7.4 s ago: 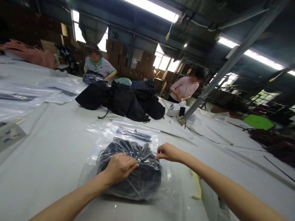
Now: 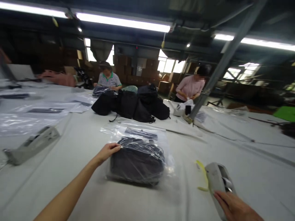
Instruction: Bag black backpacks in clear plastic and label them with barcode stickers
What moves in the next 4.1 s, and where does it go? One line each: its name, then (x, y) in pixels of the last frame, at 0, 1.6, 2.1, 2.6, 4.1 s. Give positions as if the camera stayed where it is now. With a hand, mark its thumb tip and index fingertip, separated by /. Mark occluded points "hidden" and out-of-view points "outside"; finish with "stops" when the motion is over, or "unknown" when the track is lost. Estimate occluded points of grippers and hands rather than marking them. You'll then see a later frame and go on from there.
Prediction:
black backpack in clear plastic bag: (137, 162) hidden hidden (135, 157) (142, 153)

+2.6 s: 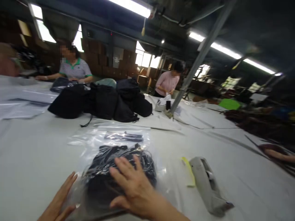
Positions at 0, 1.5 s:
black backpack in clear plastic bag: (119, 181) (127, 168)
left hand: (74, 200)/(74, 178) (120, 189)/(111, 176)
right hand: (109, 209)/(109, 168) (140, 166)/(142, 154)

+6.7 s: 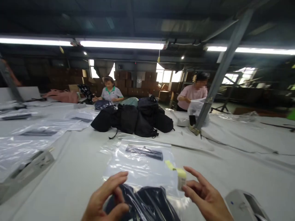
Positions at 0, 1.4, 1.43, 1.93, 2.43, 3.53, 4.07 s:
yellow sticker backing strip: (177, 173) outside outside (117, 215) (69, 213) (103, 208) (107, 205)
white barcode sticker: (182, 183) hidden hidden (154, 211) (145, 189) (136, 211) (138, 219)
left hand: (131, 210)/(130, 177) outside outside (108, 188)/(101, 204) (86, 185)/(94, 175) outside outside/(138, 217)
right hand: (184, 184)/(183, 169) outside outside (159, 206)/(160, 215) (150, 187)/(148, 189) (138, 207)/(142, 213) (141, 215)/(143, 213)

